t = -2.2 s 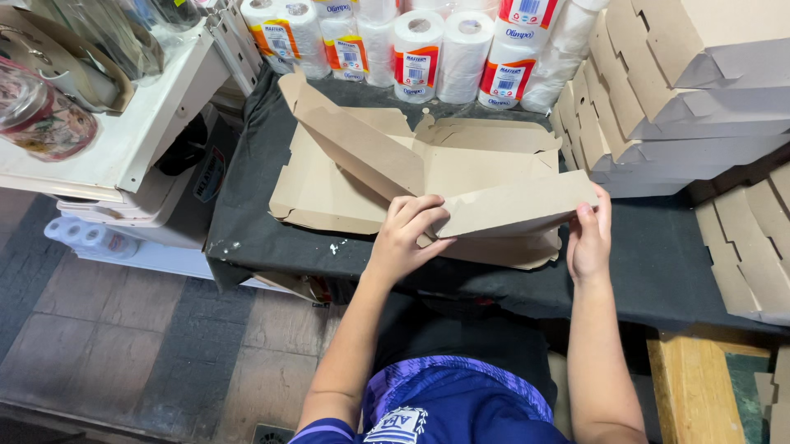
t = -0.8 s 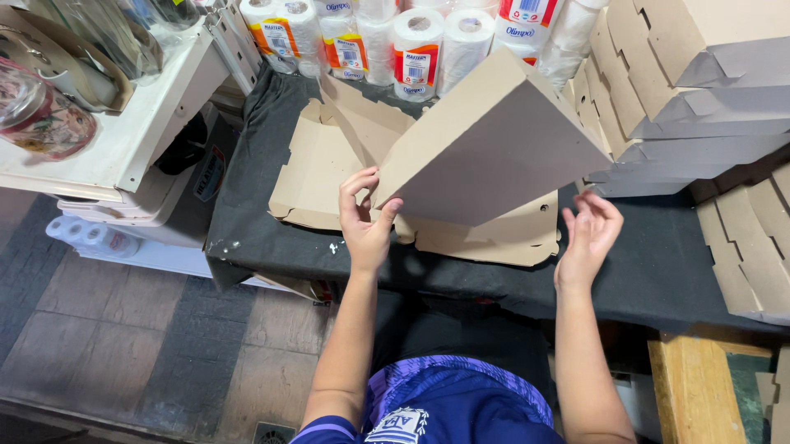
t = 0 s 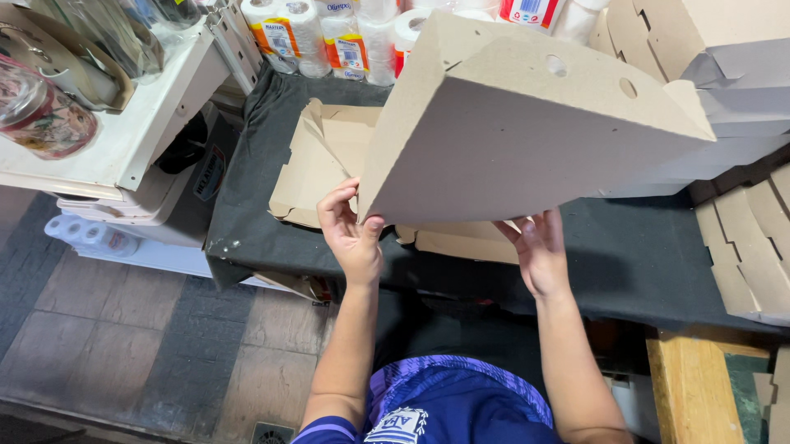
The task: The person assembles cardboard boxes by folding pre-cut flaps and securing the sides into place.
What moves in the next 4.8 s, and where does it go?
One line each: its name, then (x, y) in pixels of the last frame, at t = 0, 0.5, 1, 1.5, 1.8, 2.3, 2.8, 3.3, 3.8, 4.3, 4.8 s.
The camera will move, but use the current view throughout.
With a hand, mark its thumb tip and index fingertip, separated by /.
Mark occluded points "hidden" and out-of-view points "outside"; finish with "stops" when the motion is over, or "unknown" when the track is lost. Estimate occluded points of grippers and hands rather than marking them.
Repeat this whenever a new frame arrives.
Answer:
brown cardboard pizza box: (494, 136) (470, 123) (485, 166) (461, 199) (457, 199) (462, 187) (463, 185) (465, 176) (465, 165) (469, 177) (486, 192)
left hand: (380, 217)/(348, 192) (396, 208)/(395, 196) (426, 224)/(430, 224) (418, 215)/(417, 186) (410, 221)/(420, 203) (426, 232)/(433, 199) (457, 255)/(432, 197) (423, 225)/(428, 208) (382, 201)/(392, 199) (376, 206)/(390, 211) (426, 198)/(409, 181)
right hand: (526, 224)/(537, 187) (561, 229)/(586, 192) (516, 224)/(528, 198) (470, 241)/(467, 226) (465, 239)/(460, 225) (461, 233)/(451, 221) (461, 234)/(451, 219) (555, 197)/(563, 181) (571, 177)/(591, 156) (595, 144)/(614, 105) (573, 183)/(584, 153)

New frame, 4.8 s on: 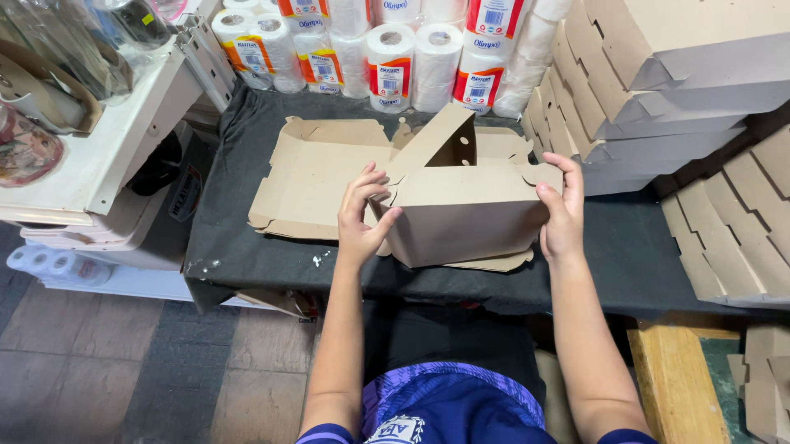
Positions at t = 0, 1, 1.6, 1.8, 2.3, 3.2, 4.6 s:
brown cardboard pizza box: (463, 197) (485, 216) (485, 217) (485, 217) (468, 204) (460, 198) (473, 216)
left hand: (405, 207)/(388, 191) (443, 241)/(429, 219) (447, 246)/(433, 224) (446, 248)/(433, 222) (418, 221)/(398, 206) (363, 201)/(363, 204) (459, 218)/(450, 198)
right hand: (545, 185)/(553, 156) (563, 216)/(571, 197) (570, 207)/(556, 209) (570, 205)/(554, 206) (569, 203)/(566, 183) (543, 211)/(570, 178) (536, 213)/(545, 191)

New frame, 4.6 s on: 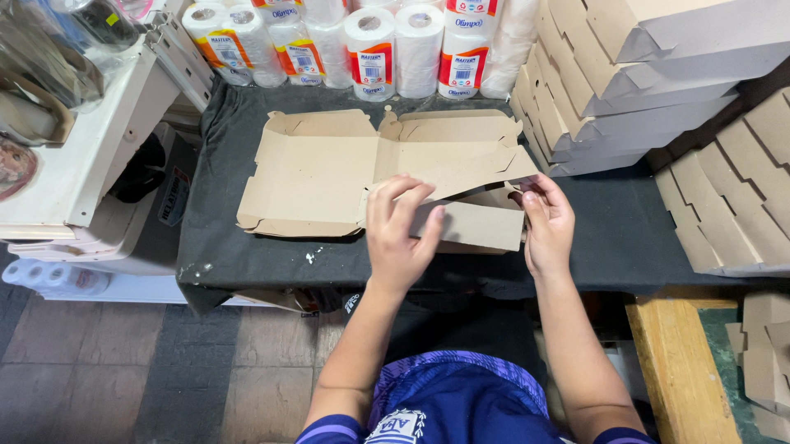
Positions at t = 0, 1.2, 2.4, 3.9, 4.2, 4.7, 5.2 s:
left hand: (444, 207)/(433, 187) (472, 207)/(467, 171) (472, 213)/(470, 178) (476, 212)/(474, 177) (477, 210)/(473, 176) (454, 185)/(444, 152) (435, 190)/(425, 157)
right hand: (525, 196)/(533, 173) (525, 183)/(541, 170) (518, 192)/(526, 171) (511, 191)/(534, 171) (512, 189)/(531, 174) (503, 243)/(516, 191) (484, 246)/(487, 194)

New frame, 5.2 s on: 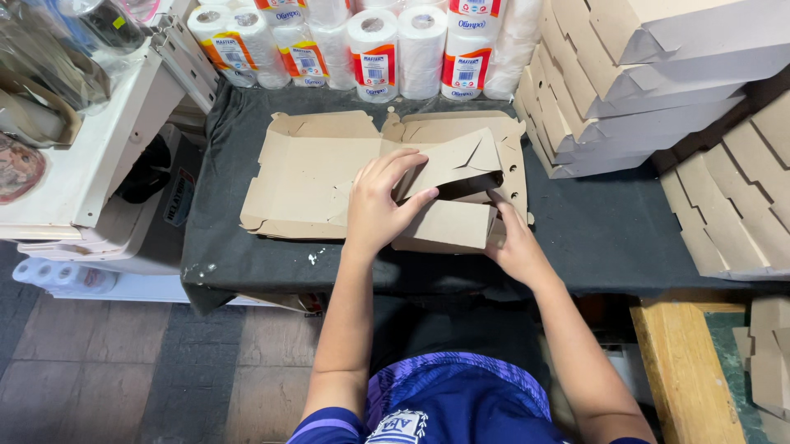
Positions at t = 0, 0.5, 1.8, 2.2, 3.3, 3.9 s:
brown cardboard pizza box: (451, 195) (476, 191) (481, 198) (565, 233) (633, 234) (634, 215)
left hand: (437, 190)/(426, 157) (453, 250)/(440, 167) (408, 200)/(398, 163) (463, 199)/(471, 183) (573, 284)/(565, 244) (587, 275)/(576, 232)
right hand: (487, 246)/(490, 194) (505, 221)/(524, 186) (548, 222)/(580, 171) (606, 286)/(667, 241) (570, 299)/(594, 265) (575, 275)/(594, 241)

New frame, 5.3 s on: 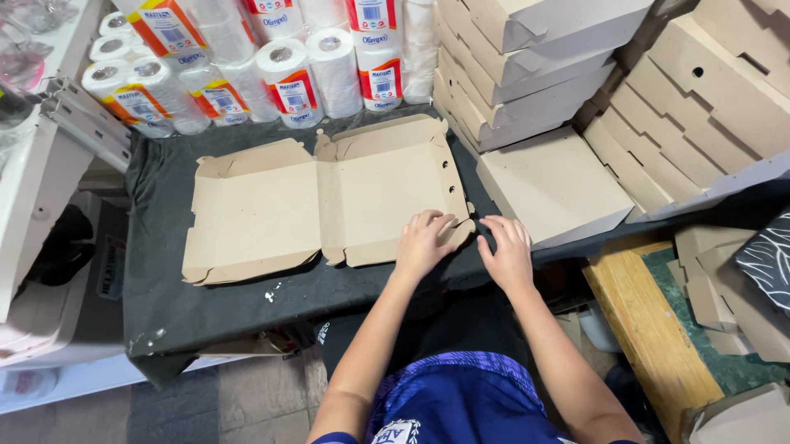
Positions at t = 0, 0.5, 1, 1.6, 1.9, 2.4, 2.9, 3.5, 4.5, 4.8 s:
brown cardboard pizza box blank: (327, 201) (327, 201) (326, 200) (326, 197) (328, 196) (282, 168) (268, 152) (324, 218) (338, 222) (339, 222)
left hand: (453, 248)/(454, 220) (433, 242)/(432, 230) (435, 252)/(431, 230) (421, 220)/(421, 219) (401, 218)/(402, 211) (285, 179)/(289, 170) (240, 200)/(236, 189) (360, 248)/(364, 245) (413, 232)/(421, 222) (418, 237)/(424, 225)
right hand: (479, 237)/(481, 220) (462, 236)/(468, 214) (465, 236)/(471, 215) (459, 230)/(463, 215) (445, 231)/(451, 212) (433, 241)/(431, 227) (431, 244)/(428, 231) (432, 239)/(438, 211) (428, 261)/(428, 232) (428, 262)/(433, 233)

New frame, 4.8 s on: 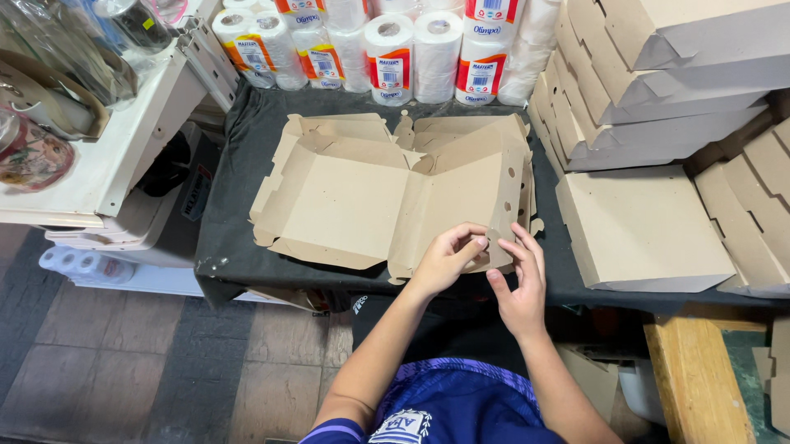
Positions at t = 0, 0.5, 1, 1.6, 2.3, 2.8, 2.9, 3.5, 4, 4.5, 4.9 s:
brown cardboard pizza box blank: (407, 205) (405, 205) (398, 207) (397, 208) (402, 215) (387, 210) (382, 210) (385, 208) (397, 202) (415, 194) (421, 192)
left hand: (483, 241)/(492, 230) (490, 255)/(497, 234) (488, 258)/(499, 242) (494, 275)/(497, 236) (442, 291)/(421, 235) (377, 294)/(360, 242) (373, 290)/(355, 240) (380, 283)/(363, 232) (407, 257)/(364, 209) (409, 242)/(363, 216) (414, 238)/(360, 208)
right hand: (488, 268)/(500, 241) (491, 261)/(509, 247) (495, 260)/(505, 241) (496, 259)/(521, 233) (545, 204)/(548, 179) (489, 199)/(482, 180) (484, 200)/(478, 183) (493, 188)/(479, 195) (547, 181)/(534, 171) (580, 201)/(575, 194) (579, 206)/(597, 204)

